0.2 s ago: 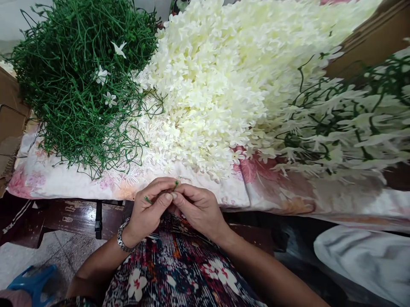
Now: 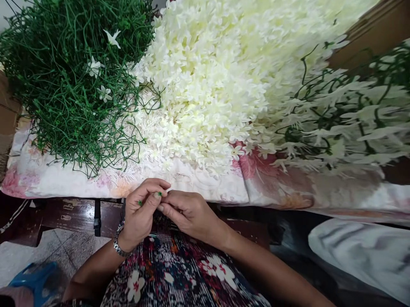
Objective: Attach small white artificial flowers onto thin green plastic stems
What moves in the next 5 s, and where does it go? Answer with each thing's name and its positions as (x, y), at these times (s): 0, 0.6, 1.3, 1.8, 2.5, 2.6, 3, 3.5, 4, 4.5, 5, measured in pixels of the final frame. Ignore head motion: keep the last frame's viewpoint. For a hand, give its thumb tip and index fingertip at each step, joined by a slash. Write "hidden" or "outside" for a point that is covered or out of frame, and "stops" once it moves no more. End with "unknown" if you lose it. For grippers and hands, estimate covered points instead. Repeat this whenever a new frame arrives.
thin green plastic stem: (141, 203) (165, 176) (144, 176) (152, 188) (155, 191) (155, 191) (149, 187) (154, 192) (164, 200) (159, 199) (159, 196)
small white artificial flower: hidden hidden (170, 179) (171, 187) (170, 190) (170, 190) (170, 188) (181, 183) (179, 189) (177, 190) (175, 186)
left hand: (159, 193)/(166, 196) (163, 173)/(168, 169) (164, 180)/(162, 177) (169, 189)/(171, 186) (169, 190)/(172, 192) (169, 191)/(172, 193) (169, 188)/(167, 190) (167, 188)/(178, 186) (170, 196)/(183, 189) (171, 194)/(173, 202) (171, 190)/(168, 202)
right hand: (164, 204)/(163, 209) (185, 178)/(186, 179) (186, 187)/(178, 185) (182, 191)/(175, 192) (180, 196)/(174, 196) (178, 199)/(173, 197) (174, 203)/(173, 172) (189, 189)/(185, 187) (186, 193)/(181, 191) (183, 194)/(178, 192) (181, 188)/(177, 189)

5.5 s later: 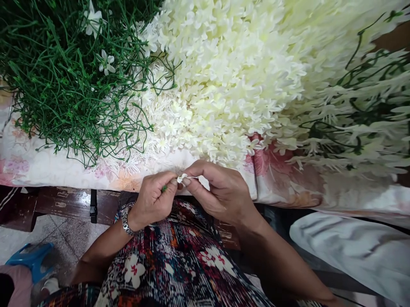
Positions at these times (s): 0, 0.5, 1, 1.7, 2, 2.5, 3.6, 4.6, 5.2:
thin green plastic stem: (164, 188) (160, 183) (158, 183) (159, 182) (160, 183) (157, 182) (163, 183) (164, 183) (155, 186)
left hand: (178, 181)/(174, 195) (174, 179)/(176, 182) (176, 180)/(179, 182) (174, 180)/(178, 185) (173, 180)/(177, 186) (175, 179)/(177, 184) (176, 181)/(180, 184) (175, 180)/(177, 186) (173, 183)/(176, 184)
right hand: (188, 181)/(185, 181) (188, 179)/(184, 177) (193, 182)/(184, 179) (185, 184)/(179, 182) (185, 183)/(178, 182) (187, 190)/(181, 177) (191, 180)/(187, 182) (187, 180)/(182, 182) (190, 189)/(185, 188)

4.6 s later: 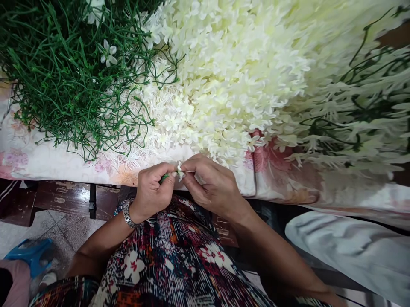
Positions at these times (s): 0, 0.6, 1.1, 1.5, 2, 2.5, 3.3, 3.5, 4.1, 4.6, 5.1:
thin green plastic stem: (165, 177) (155, 180) (161, 183) (162, 182) (162, 186) (158, 184) (152, 179) (153, 178) (153, 180) (152, 184) (155, 181)
small white artificial flower: (179, 171) (180, 175) (182, 175) (181, 174) (183, 179) (179, 179) (175, 179) (174, 179) (174, 182) (179, 177) (179, 166)
left hand: (175, 174)/(177, 180) (174, 177)/(176, 178) (173, 178)/(179, 177) (173, 177)/(178, 176) (174, 179)/(182, 179) (172, 178)/(179, 176) (170, 177)/(175, 176) (170, 176)/(175, 176) (172, 179)/(176, 180) (170, 179)/(177, 177) (173, 175)/(177, 170)
right hand: (188, 175)/(183, 176) (190, 183)/(186, 181) (190, 177)/(188, 179) (187, 176)/(184, 176) (189, 181)/(184, 174) (184, 180)/(182, 179) (179, 182)/(177, 180) (179, 183)/(177, 181) (179, 186)/(176, 182) (188, 183)/(189, 161) (186, 174)/(183, 170)

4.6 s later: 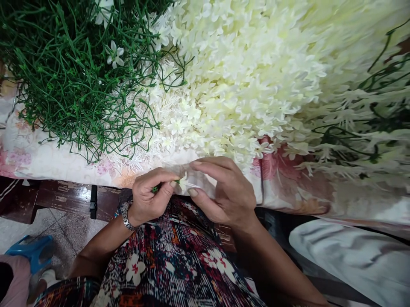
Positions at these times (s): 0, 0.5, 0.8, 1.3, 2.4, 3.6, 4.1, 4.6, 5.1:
thin green plastic stem: (156, 188) (159, 186) (156, 180) (156, 176) (156, 176) (159, 178) (161, 180) (158, 178) (157, 177)
small white artificial flower: (184, 182) (184, 172) (180, 177) (178, 170) (180, 172) (180, 170) stops
left hand: (174, 185)/(182, 183) (178, 181)/(182, 176) (176, 174)/(175, 175) (176, 170)/(174, 171) (175, 170)/(174, 169) (177, 172)/(177, 173) (178, 173)/(179, 176) (176, 172)/(178, 173) (178, 171)/(178, 173)
right hand: (193, 189)/(196, 168) (191, 180)/(189, 177) (192, 181)/(201, 172) (182, 177)/(181, 169) (188, 180)/(184, 173) (185, 182)/(182, 171) (186, 175)/(187, 173) (185, 179)/(183, 176) (187, 179)/(184, 171)

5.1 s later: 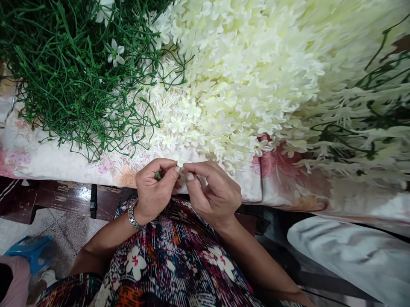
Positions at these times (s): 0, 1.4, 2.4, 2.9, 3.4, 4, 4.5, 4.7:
thin green plastic stem: (158, 176) (161, 177) (166, 181) (170, 178) (174, 178) (162, 178) (167, 181) (169, 181)
small white artificial flower: (181, 165) (182, 165) (192, 174) (190, 173) (187, 171) (190, 178) stops
left hand: (179, 169)/(179, 171) (179, 171)/(180, 172) (183, 178)/(188, 180) (182, 176)/(187, 180) (180, 176)/(188, 181) (183, 179)/(186, 181) stops
right hand: (188, 177)/(185, 168) (186, 181)/(184, 172) (201, 179)/(194, 178) (197, 178)/(192, 178) (196, 177)/(192, 180) (203, 189)/(197, 183) (199, 183)/(193, 183) (198, 182)/(192, 182)

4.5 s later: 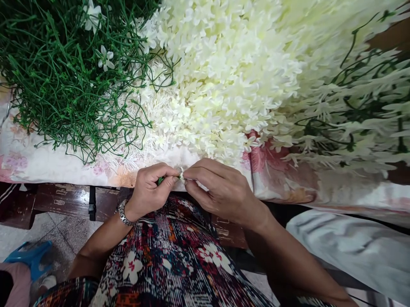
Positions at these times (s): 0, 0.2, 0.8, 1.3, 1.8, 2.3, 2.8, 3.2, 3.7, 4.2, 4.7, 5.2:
thin green plastic stem: (160, 180) (162, 180) (165, 179) (168, 183) (169, 179) (168, 180) (168, 178) (169, 178) (168, 178) (170, 174) (173, 169) (174, 170)
small white artificial flower: (182, 176) (182, 176) (189, 174) (192, 182) (190, 180) (189, 179) (185, 175) (185, 174) (188, 177) (183, 189) (177, 202) (179, 198)
left hand: (175, 177)/(180, 182) (175, 177)/(179, 182) (176, 179)/(184, 174) (177, 183)/(186, 169) (180, 179)/(189, 177) (178, 177)/(186, 176) (176, 175)/(182, 177) (176, 176)/(182, 177) (175, 178)/(183, 168) (182, 193)/(194, 162) (175, 170)/(181, 171) (176, 171)/(180, 166)
right hand: (190, 180)/(185, 181) (189, 179)/(183, 180) (198, 183)/(194, 170) (196, 187)/(186, 178) (194, 191)/(190, 172) (196, 182)/(190, 179) (191, 177)/(187, 176) (188, 177)/(185, 177) (194, 183)/(190, 180) (188, 194)/(183, 191) (204, 169)/(205, 162) (206, 154)/(202, 152)

